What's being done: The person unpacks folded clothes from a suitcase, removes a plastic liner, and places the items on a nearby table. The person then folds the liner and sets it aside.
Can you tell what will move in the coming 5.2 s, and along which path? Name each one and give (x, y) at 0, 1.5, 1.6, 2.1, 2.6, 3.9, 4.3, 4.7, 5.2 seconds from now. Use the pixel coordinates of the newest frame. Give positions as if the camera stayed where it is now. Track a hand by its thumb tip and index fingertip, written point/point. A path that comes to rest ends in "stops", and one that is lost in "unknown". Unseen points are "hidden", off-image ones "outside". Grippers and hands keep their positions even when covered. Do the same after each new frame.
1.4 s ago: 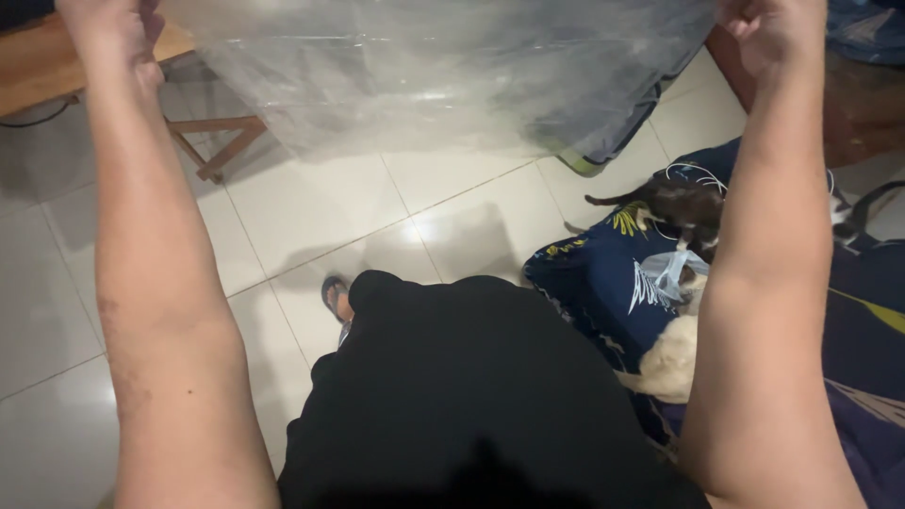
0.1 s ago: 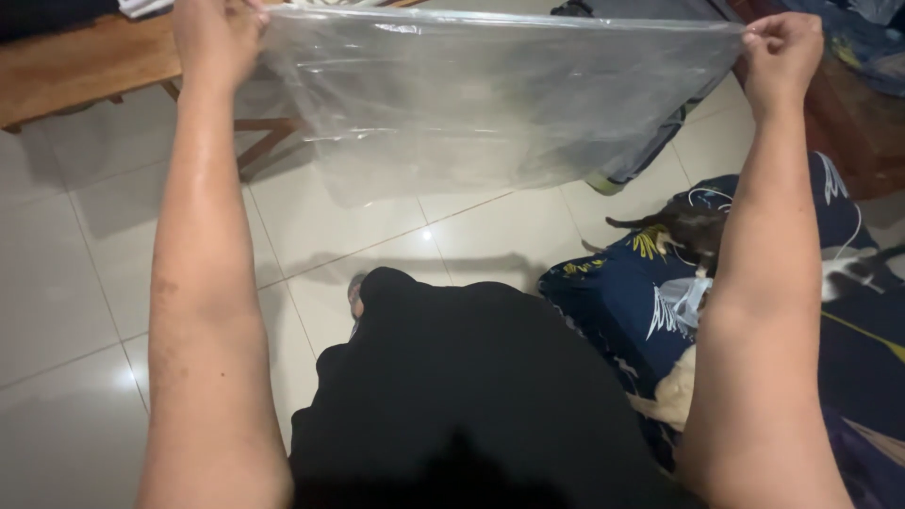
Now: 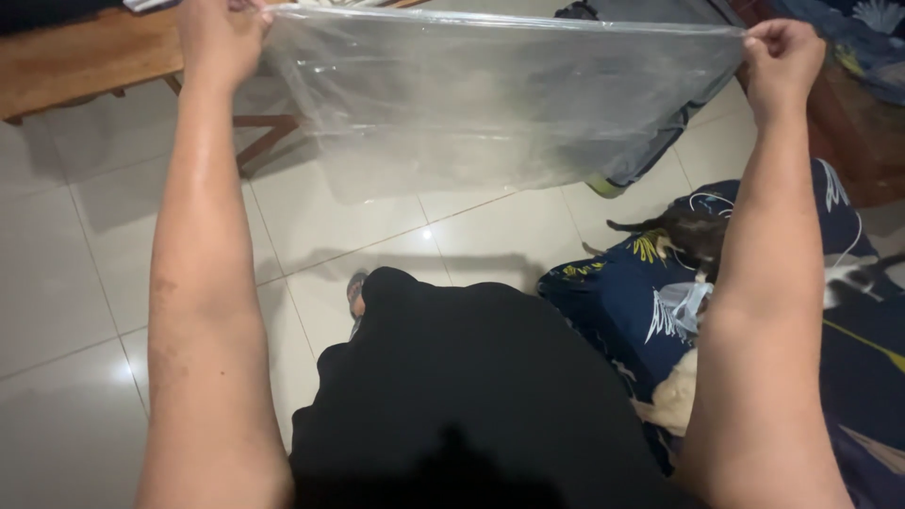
clear plastic liner: (492, 102) (392, 87) (383, 76) (344, 68) outside outside (300, 29) (302, 56) (312, 17)
left hand: (267, 17)/(255, 8) (73, 56)/(66, 51) (61, 32)/(53, 28) outside unknown
right hand: (748, 43)/(748, 35) outside outside outside outside outside outside outside outside

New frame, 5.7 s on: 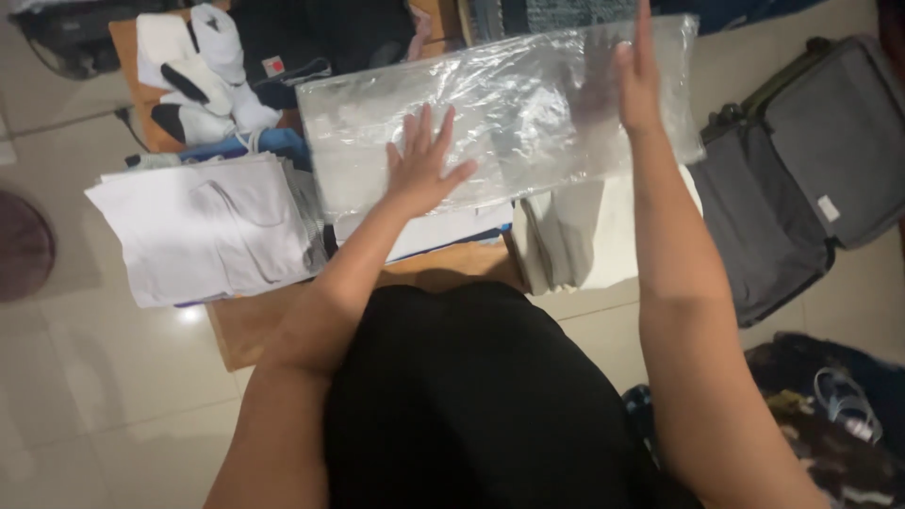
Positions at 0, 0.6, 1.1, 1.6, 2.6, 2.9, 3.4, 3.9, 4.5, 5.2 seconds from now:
clear plastic liner: (502, 120) (517, 132) (515, 136) (536, 132) (429, 139) (429, 138) (448, 142) (438, 162) (443, 151) (457, 127)
left hand: (477, 171)/(455, 113) (510, 201)/(497, 138) (601, 221)/(615, 171) (606, 223)/(609, 173) (442, 140)/(393, 78) (449, 144)/(441, 97) (474, 190)/(469, 138) (482, 211)/(473, 163) (477, 215)/(474, 179) (492, 240)/(491, 199)
right hand: (602, 58)/(627, 12) (660, 160)/(693, 140) (707, 147)/(711, 157) (729, 127)/(742, 126) (537, 176)/(546, 143) (557, 139)/(569, 129) (561, 160)/(579, 129) (499, 139)/(512, 85) (568, 152)/(577, 145) (517, 82)/(531, 49)

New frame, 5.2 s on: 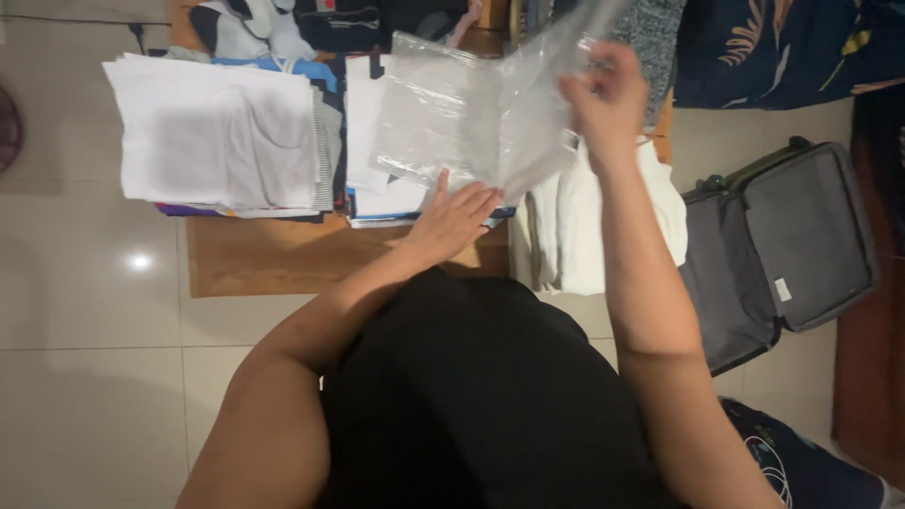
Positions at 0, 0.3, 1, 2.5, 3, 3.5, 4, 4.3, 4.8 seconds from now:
clear plastic liner: (488, 110) (465, 96) (451, 113) (459, 111) (452, 109) (461, 123) (474, 125) (473, 124) (481, 125)
left hand: (485, 231)/(497, 192) (476, 232)/(491, 203) (440, 233)/(466, 218) (466, 180)/(455, 111) (465, 177)/(446, 114) (460, 140)/(459, 92) (479, 156)/(466, 85) (479, 152)/(463, 86) (444, 95)/(423, 46)
right hand: (562, 86)/(586, 58) (421, 96)/(431, 65) (518, 66)/(533, 50) (457, 116)/(462, 73) (467, 113)/(483, 65) (507, 79)/(522, 42) (468, 115)/(484, 59) (466, 116)/(480, 59) (510, 100)/(519, 60)

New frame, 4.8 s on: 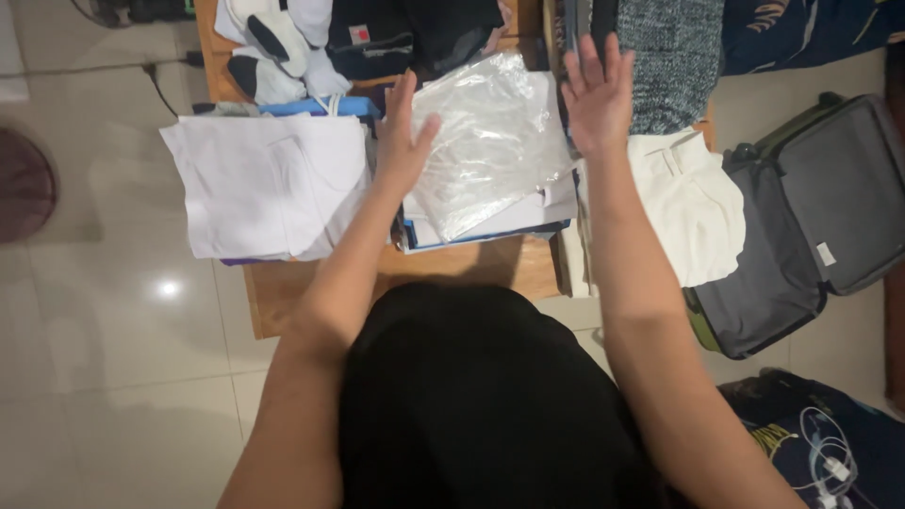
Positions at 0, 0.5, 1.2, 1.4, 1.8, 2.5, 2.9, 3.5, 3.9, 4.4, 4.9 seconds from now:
clear plastic liner: (481, 146) (463, 136) (444, 140) (443, 138) (486, 138) (752, 347) (781, 315) (820, 258) (821, 221) (845, 193) (874, 130)
left hand: (442, 124)/(417, 78) (486, 216)/(481, 152) (439, 253)/(448, 220) (424, 247)/(427, 228) (488, 201)/(493, 194) (708, 341)/(703, 313) (761, 302)/(769, 287) (815, 257)/(812, 216) (806, 233)/(798, 195) (831, 231)/(829, 177) (864, 173)/(846, 106)
right hand: (508, 119)/(513, 78) (482, 171)/(487, 122) (531, 149)/(545, 103) (513, 193)/(523, 142) (528, 203)/(534, 168) (832, 402)/(830, 393) (868, 368)/(877, 349) (898, 337)/(892, 295) (884, 284)/(893, 247) outside outside

